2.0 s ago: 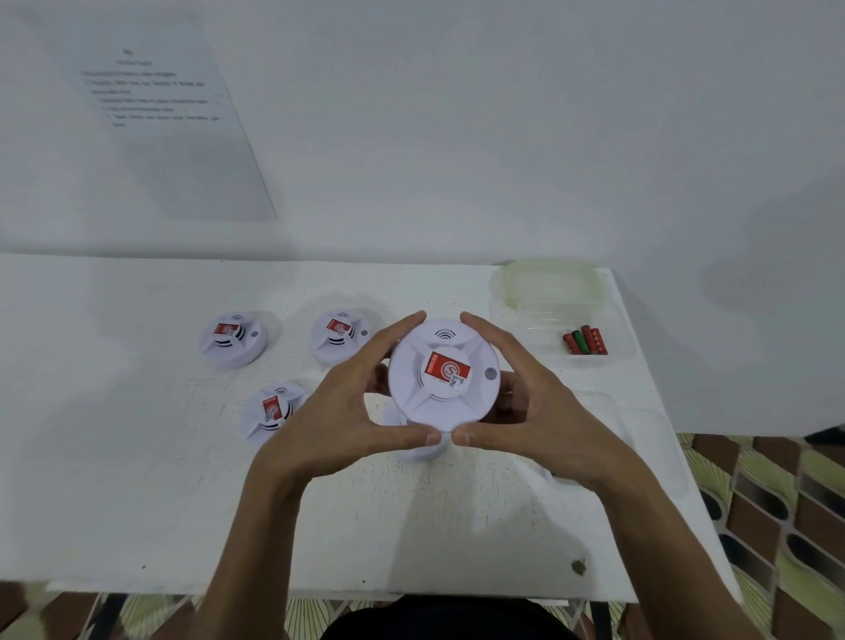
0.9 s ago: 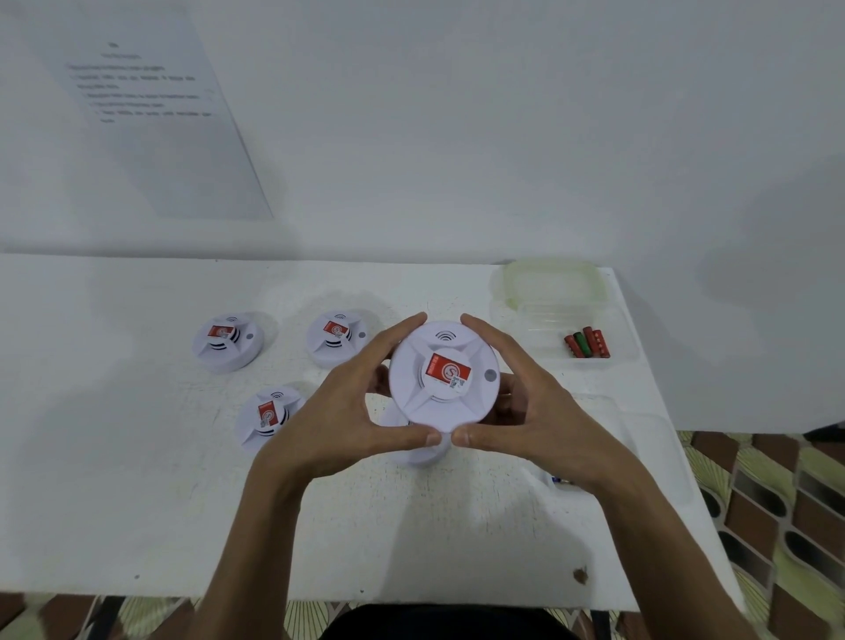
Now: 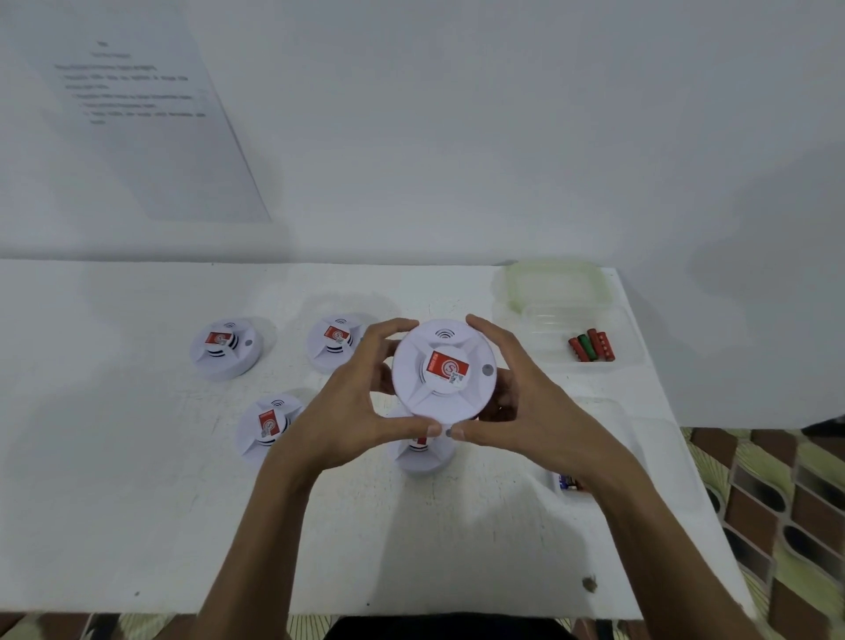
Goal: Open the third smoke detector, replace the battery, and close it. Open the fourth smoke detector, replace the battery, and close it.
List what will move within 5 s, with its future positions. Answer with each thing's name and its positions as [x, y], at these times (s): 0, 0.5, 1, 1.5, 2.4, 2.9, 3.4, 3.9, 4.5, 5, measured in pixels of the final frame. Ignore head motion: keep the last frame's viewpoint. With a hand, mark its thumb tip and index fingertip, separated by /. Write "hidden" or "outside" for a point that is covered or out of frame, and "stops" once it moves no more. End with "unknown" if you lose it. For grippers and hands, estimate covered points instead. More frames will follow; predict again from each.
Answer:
white smoke detector: [445, 372] [438, 329] [448, 341] [449, 340] [458, 336] stops
white smoke detector: [337, 343] [337, 343] [337, 343] [337, 343] [341, 341] [350, 340] [438, 381] [536, 413] [542, 411] [512, 413]
white detector back plate: hidden hidden hidden hidden hidden hidden [455, 388] [605, 436] [612, 427] [626, 433]
left hand: [444, 424]/[420, 323] [433, 366]/[421, 297] [442, 375]/[429, 320] [440, 371]/[422, 317] [348, 375]/[328, 309] [369, 384]/[346, 290] [460, 442]/[431, 324] [560, 468]/[515, 350] [579, 452]/[547, 342] [544, 469]/[520, 353]
right hand: [448, 428]/[464, 320] [443, 368]/[451, 298] [450, 371]/[460, 322] [456, 368]/[471, 316] [372, 345]/[365, 326] [388, 330]/[372, 308] [471, 375]/[474, 345] [534, 447]/[574, 373] [520, 443]/[560, 359] [539, 439]/[562, 367]

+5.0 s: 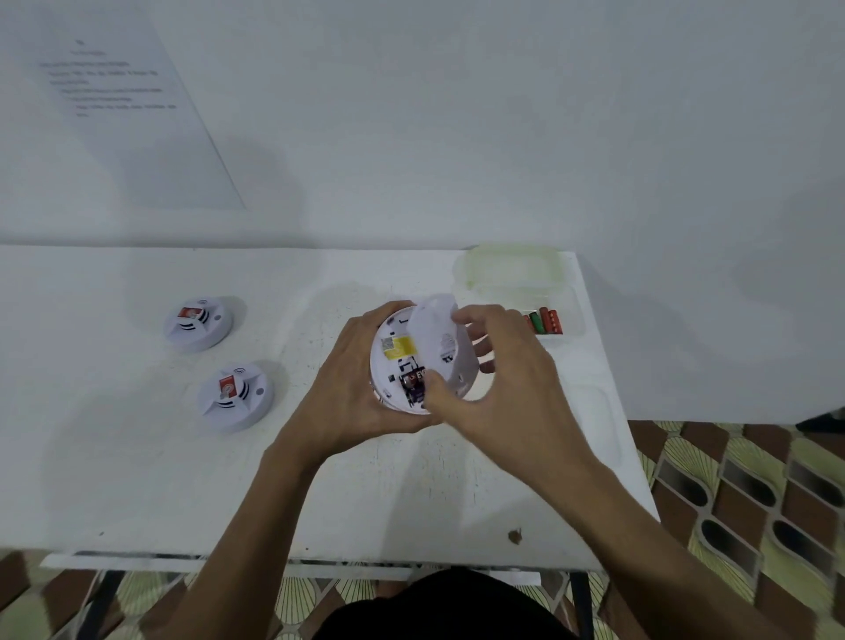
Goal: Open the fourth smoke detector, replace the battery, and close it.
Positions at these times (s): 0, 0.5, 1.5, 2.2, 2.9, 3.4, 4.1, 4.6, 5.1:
white smoke detector: [413, 360] [378, 351] [372, 336] [388, 336] [386, 326] [389, 326] [414, 346] [412, 347] [399, 352]
white detector back plate: [442, 343] [465, 337] [449, 391] stops
blue battery: [416, 392] [392, 377] [389, 364] [400, 365] [399, 358] [435, 342] [493, 431] stops
black Eveready battery: [411, 380] [387, 361] [379, 345] [398, 346] [392, 335] [399, 334] [423, 356] [421, 357] [431, 348]
left hand: [440, 410]/[420, 306] [408, 406]/[379, 300] [403, 386]/[383, 287] [420, 382]/[393, 287] [413, 370]/[377, 275] [417, 374]/[376, 276] [444, 392]/[424, 298] [447, 392]/[417, 297] [429, 395]/[402, 306]
right hand: [426, 378]/[451, 316] [472, 337]/[463, 328] [437, 326]/[440, 333] [416, 355]/[418, 354] [411, 348]/[420, 341] [449, 335]/[457, 331] [517, 410]/[500, 406] [419, 364]/[430, 346] [410, 369]/[394, 374]

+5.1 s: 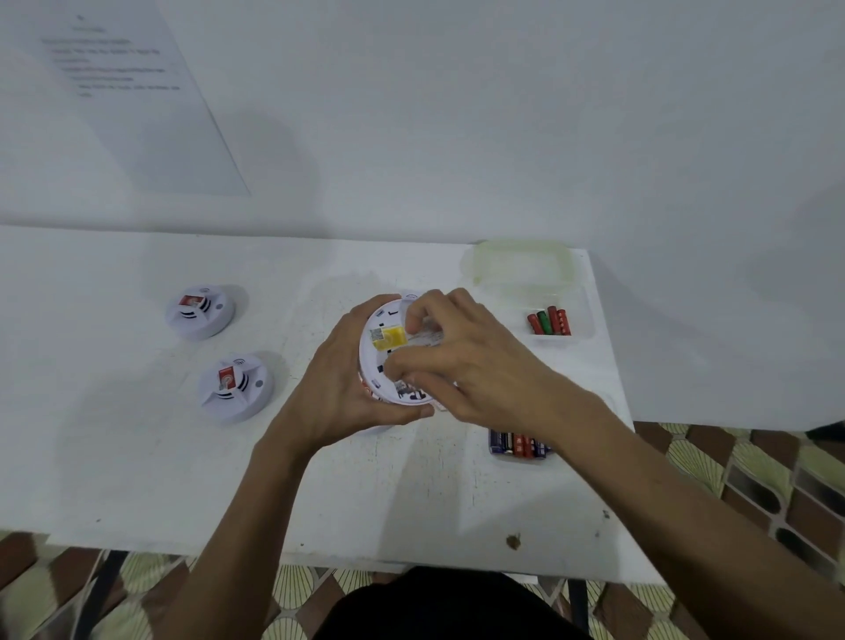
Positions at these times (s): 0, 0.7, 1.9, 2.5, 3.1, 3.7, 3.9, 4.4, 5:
white smoke detector: [400, 351] [410, 357] [437, 337] [431, 329] [437, 326] [429, 323] [430, 324] [429, 323] [438, 319]
black Eveready battery: [432, 350] [447, 338] [560, 433] stops
red battery: [535, 323] [535, 323] [535, 323] [537, 316] [459, 321] [441, 333] [437, 336] [427, 342] [444, 331]
left hand: [429, 396]/[405, 303] [437, 414]/[419, 303] [462, 386]/[448, 287] [458, 366]/[436, 279] [466, 370]/[443, 278] [459, 365]/[438, 274] [458, 368]/[438, 275] [454, 373]/[437, 276] [463, 364]/[440, 269]
right hand: [411, 370]/[394, 373] [450, 352]/[449, 339] [556, 312]/[551, 310] [544, 323]/[538, 318] [470, 320]/[465, 305] [452, 328]/[429, 314] [452, 336]/[423, 334] [462, 333]/[432, 328] [538, 317]/[530, 300]

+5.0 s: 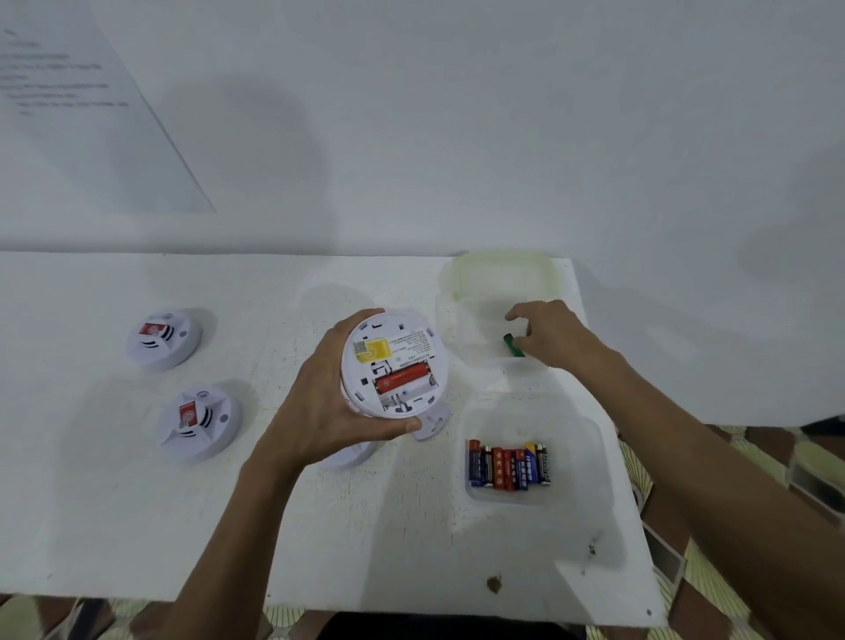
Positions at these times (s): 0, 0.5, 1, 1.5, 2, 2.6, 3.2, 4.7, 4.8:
white smoke detector: [395, 366] [384, 362] [384, 353] [377, 354] [365, 362] [282, 381] [245, 377] [235, 358] [241, 360]
white detector back plate: [432, 422] [432, 422] [432, 422] [432, 422] [432, 422] [397, 399] [358, 355] [239, 357] [239, 359]
red battery: [403, 377] [392, 374] [393, 365] [387, 366] [377, 375] [294, 390] [256, 388] hidden hidden
green battery: [512, 344] [503, 313] [418, 361] [390, 383] [375, 394] [269, 407] [216, 400] hidden hidden
left hand: [423, 416]/[397, 308] [409, 404]/[385, 308] [422, 402]/[388, 298] [407, 393]/[372, 305] [394, 402]/[354, 308] [313, 431]/[276, 328] [265, 429]/[247, 329] [239, 393]/[240, 312] [234, 437]/[236, 336]
right hand: [518, 337]/[510, 318] [502, 312]/[504, 301] [422, 361]/[435, 346] [407, 375]/[412, 364] [408, 371]/[407, 360] [392, 405]/[412, 377] [350, 357]/[369, 364] [219, 380]/[238, 342] [216, 381]/[239, 344]

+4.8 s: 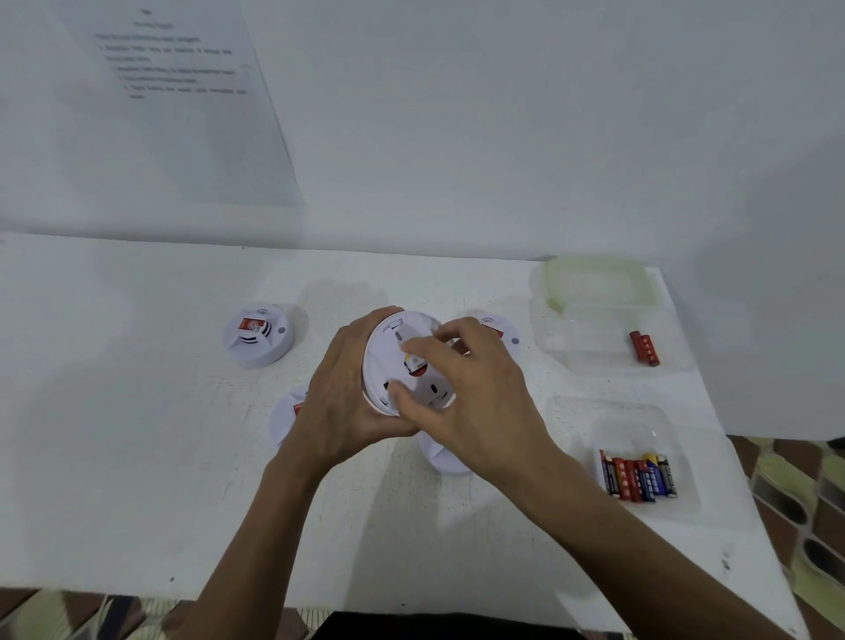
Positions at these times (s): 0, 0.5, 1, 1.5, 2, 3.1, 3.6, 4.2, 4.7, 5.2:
white smoke detector: [408, 363] [407, 361] [410, 363] [413, 363] [454, 365] [473, 363] [471, 362] [468, 363] [467, 367] [470, 372]
left hand: [428, 444]/[385, 337] [409, 401]/[391, 342] [438, 404]/[408, 303] [447, 410]/[410, 300] [476, 414]/[449, 293] [442, 381]/[437, 313] [441, 380]/[433, 313] [463, 422]/[434, 308] [460, 421]/[438, 310] [462, 425]/[444, 316]
right hand: [393, 385]/[404, 347] [387, 378]/[407, 337] [432, 355]/[423, 335] [455, 358]/[434, 343] [499, 349]/[481, 312] [517, 364]/[506, 317] [515, 361]/[501, 315] [488, 399]/[496, 312] [483, 423]/[493, 316] [484, 427]/[495, 317]

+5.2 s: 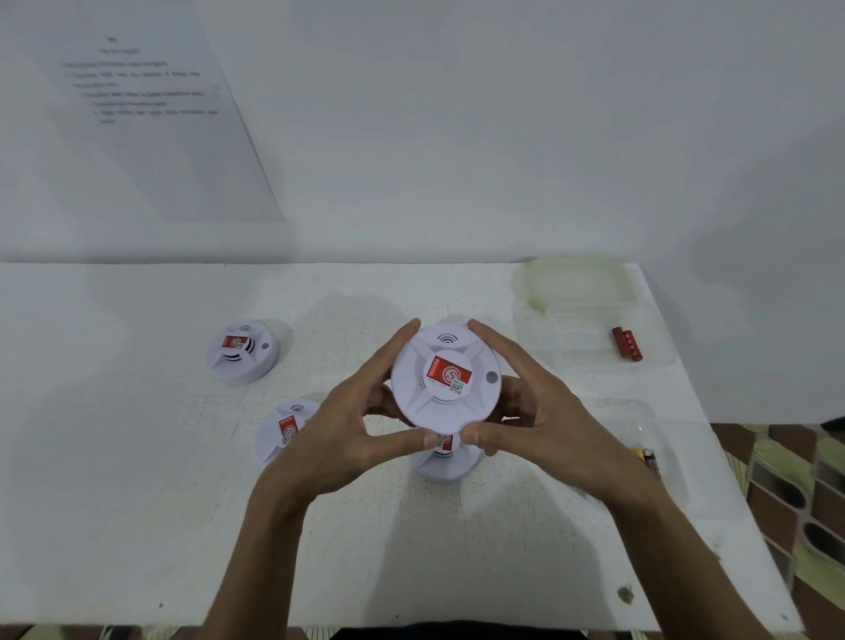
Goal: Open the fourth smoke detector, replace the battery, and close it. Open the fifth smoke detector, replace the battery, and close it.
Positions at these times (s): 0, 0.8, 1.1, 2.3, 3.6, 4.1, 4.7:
white smoke detector: [446, 379] [445, 381] [446, 381] [444, 386] [360, 339] [362, 341] hidden
left hand: [440, 432]/[418, 325] [440, 435]/[418, 327] [442, 435]/[420, 327] [440, 438]/[416, 334] [360, 367]/[345, 321] [357, 368]/[339, 312] [264, 354]/[240, 308]
right hand: [463, 432]/[468, 323] [461, 432]/[467, 326] [461, 432]/[469, 326] [459, 437]/[468, 330] [359, 371]/[374, 319] [367, 374]/[380, 316] [304, 330]/[294, 322]

